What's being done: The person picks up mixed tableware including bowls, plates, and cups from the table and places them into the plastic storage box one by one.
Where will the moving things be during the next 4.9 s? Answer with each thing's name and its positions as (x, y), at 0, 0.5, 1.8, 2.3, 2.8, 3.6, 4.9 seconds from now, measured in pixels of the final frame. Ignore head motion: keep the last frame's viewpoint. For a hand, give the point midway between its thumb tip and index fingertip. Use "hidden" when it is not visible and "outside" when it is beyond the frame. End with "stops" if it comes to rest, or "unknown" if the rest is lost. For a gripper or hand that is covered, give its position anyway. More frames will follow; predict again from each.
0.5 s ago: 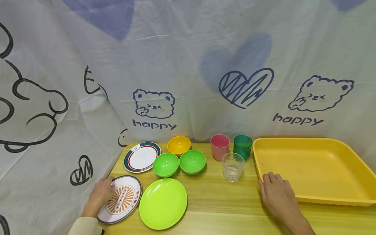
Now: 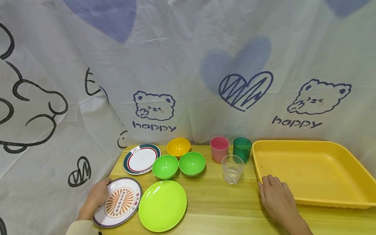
white plate with orange sunburst pattern: (118, 202) (117, 201) (133, 169) (148, 162) (156, 156) (170, 154) (196, 156)
left hand: (113, 181) (108, 180) (117, 162) (129, 157) (138, 152) (150, 149) (175, 149)

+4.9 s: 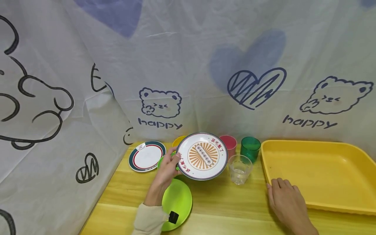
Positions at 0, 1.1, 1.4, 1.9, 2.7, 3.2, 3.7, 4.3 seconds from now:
white plate with orange sunburst pattern: (202, 156) (222, 162) (224, 164) (226, 165) (230, 166) (248, 165) (284, 161) (321, 166)
left hand: (180, 148) (197, 152) (198, 153) (201, 154) (205, 155) (198, 159) (171, 162) (157, 177)
right hand: (264, 184) (264, 177) (260, 166) (244, 154) (247, 154) (264, 153) (303, 150) (342, 154)

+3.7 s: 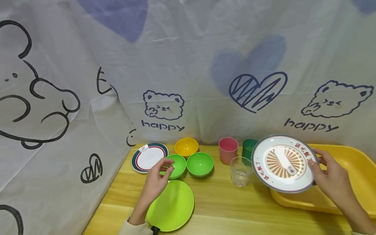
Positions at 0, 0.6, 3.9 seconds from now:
white plate with orange sunburst pattern: (286, 163) (323, 169) hidden
lime green plate: (170, 206) (170, 206) (163, 176)
left hand: (173, 163) (160, 178) (146, 164)
right hand: (304, 153) (344, 156) unknown

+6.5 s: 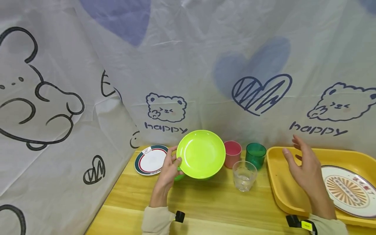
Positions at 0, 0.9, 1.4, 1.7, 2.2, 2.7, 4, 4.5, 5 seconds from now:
lime green plate: (201, 154) (211, 156) (217, 160) (221, 163) (226, 166) (227, 166) (259, 162) (290, 164) (313, 170)
left hand: (180, 150) (187, 151) (193, 153) (197, 154) (201, 156) (202, 156) (177, 154) (155, 154) (148, 153)
right hand: (284, 140) (264, 145) (252, 148) (245, 151) (239, 156) (240, 156) (275, 151) (305, 151) (328, 154)

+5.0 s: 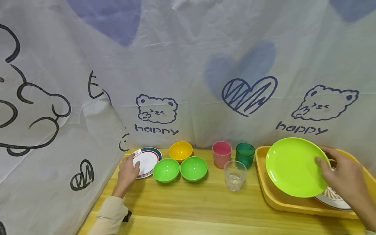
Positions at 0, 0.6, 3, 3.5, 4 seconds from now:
lime green plate: (298, 167) (327, 176) hidden hidden (333, 188)
white plate with teal and red rim: (145, 162) (144, 162) (137, 165) (134, 165) (132, 162)
left hand: (138, 156) (134, 160) (124, 165) (120, 165) (117, 162)
right hand: (311, 152) (337, 155) unknown

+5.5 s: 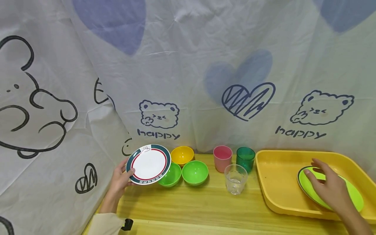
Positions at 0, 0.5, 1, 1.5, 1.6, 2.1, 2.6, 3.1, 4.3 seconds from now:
white plate with teal and red rim: (149, 164) (156, 164) (163, 166) (171, 170) (172, 170) (181, 175) (191, 179) (204, 185) (223, 188)
left hand: (133, 161) (140, 161) (147, 162) (154, 164) (156, 164) (164, 167) (173, 169) (184, 172) (200, 176)
right hand: (301, 161) (289, 160) (276, 159) (265, 160) (263, 160) (250, 166) (237, 169) (228, 171) (237, 172)

